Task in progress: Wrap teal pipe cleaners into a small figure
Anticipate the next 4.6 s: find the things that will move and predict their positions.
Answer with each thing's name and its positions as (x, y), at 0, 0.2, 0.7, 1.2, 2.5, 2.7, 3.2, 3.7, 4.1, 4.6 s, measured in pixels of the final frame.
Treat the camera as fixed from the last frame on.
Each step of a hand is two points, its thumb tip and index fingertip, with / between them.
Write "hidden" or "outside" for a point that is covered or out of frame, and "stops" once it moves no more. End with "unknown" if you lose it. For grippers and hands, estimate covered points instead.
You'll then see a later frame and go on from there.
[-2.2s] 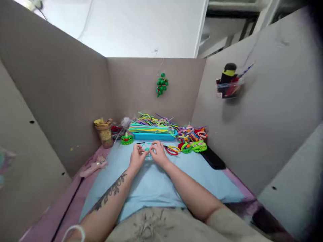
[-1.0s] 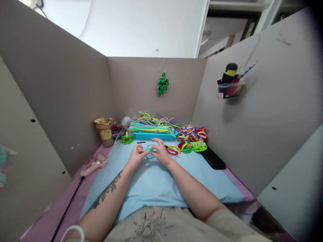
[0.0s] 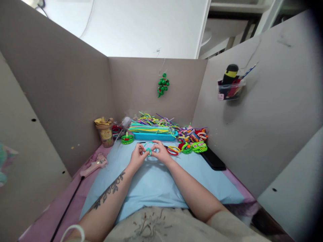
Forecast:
long teal pipe cleaner: hidden hidden hidden hidden hidden hidden hidden (153, 134) (155, 131) (157, 95)
bundle of teal and yellow pipe cleaners: (151, 129) (151, 129) (151, 129) (151, 129) (151, 129) (151, 129) (151, 129) (150, 132) (153, 136) (157, 142)
right hand: (150, 153)/(152, 152) (150, 150)/(152, 151) (150, 149)/(151, 150) (152, 150)/(152, 148) (156, 139)/(155, 139) (156, 132)/(154, 131) (155, 130)/(155, 129) (154, 138)/(153, 138) (162, 119)/(163, 120) (168, 104)/(170, 104)

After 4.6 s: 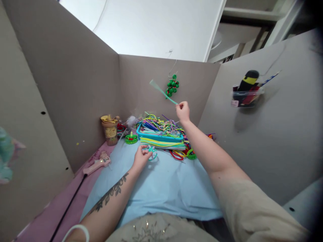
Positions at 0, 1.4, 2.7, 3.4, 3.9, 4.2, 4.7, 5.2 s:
long teal pipe cleaner: (166, 96) (165, 151) (170, 152) (172, 153) stops
right hand: (177, 106)/(179, 107) (151, 155)/(148, 154) (155, 154)/(153, 154) (156, 155)/(153, 155) (155, 155)/(153, 156) (161, 149)/(158, 150) (159, 150)/(156, 152) (155, 151)/(153, 152)

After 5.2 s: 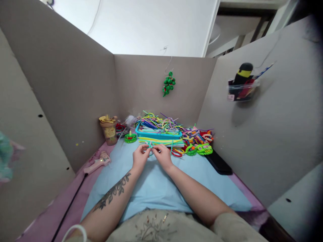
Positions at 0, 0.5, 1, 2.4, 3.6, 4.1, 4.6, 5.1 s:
long teal pipe cleaner: (171, 149) (172, 153) (173, 154) (172, 156) (173, 156) (172, 157) (175, 163) (178, 164)

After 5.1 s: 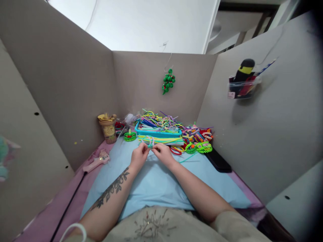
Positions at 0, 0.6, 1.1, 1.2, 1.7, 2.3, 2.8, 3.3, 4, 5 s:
teal and pink pipe cleaner figure: (150, 146) (151, 150) (151, 149) (151, 149) (151, 146) (151, 147) (151, 148) (148, 146) (130, 137) (150, 146)
long teal pipe cleaner: (178, 162) (174, 156) (174, 155) (174, 155) (174, 155) (174, 156) (174, 158) (171, 152) (155, 142) (168, 153)
left hand: (149, 149)/(147, 150) (153, 153)/(148, 150) (150, 149)/(147, 148) (150, 150)/(147, 148) (149, 147)/(146, 145) (150, 147)/(146, 144) (151, 149)/(150, 145) (148, 147)/(146, 142) (131, 139)/(126, 135) (150, 146)/(148, 142)
right hand: (153, 149)/(152, 151) (155, 153)/(153, 155) (155, 150)/(153, 150) (155, 150)/(154, 150) (155, 148)/(154, 150) (152, 150)/(152, 152) (153, 150)/(152, 152) (155, 149)/(154, 147) (175, 139)/(173, 140) (154, 150)/(154, 150)

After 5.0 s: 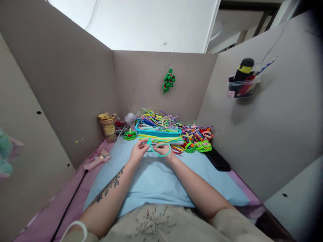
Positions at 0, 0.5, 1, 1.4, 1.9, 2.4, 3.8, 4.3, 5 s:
teal and pink pipe cleaner figure: (150, 145) (151, 145) (149, 144) (159, 142) (175, 134) (162, 136) (151, 146) stops
long teal pipe cleaner: (168, 152) (165, 142) (165, 142) (159, 146) (157, 143) (147, 149) (171, 172) (166, 172) (173, 173)
left hand: (150, 145)/(148, 141) (149, 147)/(148, 145) (151, 152)/(152, 154) (151, 153)/(153, 155) (140, 150)/(142, 149) (119, 138)/(124, 135) (153, 148)/(152, 151) stops
right hand: (154, 149)/(154, 149) (153, 145)/(155, 149) (150, 150)/(153, 152) (164, 139)/(165, 141) (181, 133)/(180, 135) (168, 137)/(168, 139) (154, 147)/(153, 147) (155, 146)/(155, 145) (155, 146)/(154, 148)

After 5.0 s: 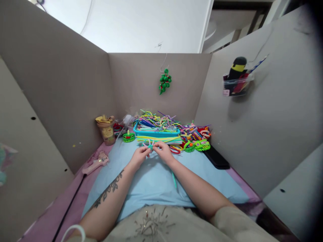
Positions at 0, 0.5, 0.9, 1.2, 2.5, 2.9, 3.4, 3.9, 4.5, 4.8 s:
long teal pipe cleaner: (172, 173) (171, 173) (170, 174) (172, 173) (171, 173) (170, 172) (162, 172) (166, 159) (166, 154) (164, 154)
left hand: (151, 149)/(151, 153) (151, 148)/(149, 151) (151, 148)/(150, 150) (151, 148)/(150, 152) (145, 144)/(146, 148) (145, 145)/(143, 150) (146, 145)/(145, 150) (151, 150)/(149, 154) (147, 147)/(146, 146) (153, 150)/(152, 151)
right hand: (154, 147)/(153, 149) (152, 148)/(152, 150) (152, 149)/(153, 151) (153, 148)/(153, 151) (152, 154)/(151, 150) (152, 152)/(154, 154) (149, 153)/(148, 147) (153, 146)/(153, 148) (156, 144)/(156, 144) (157, 143)/(156, 143)

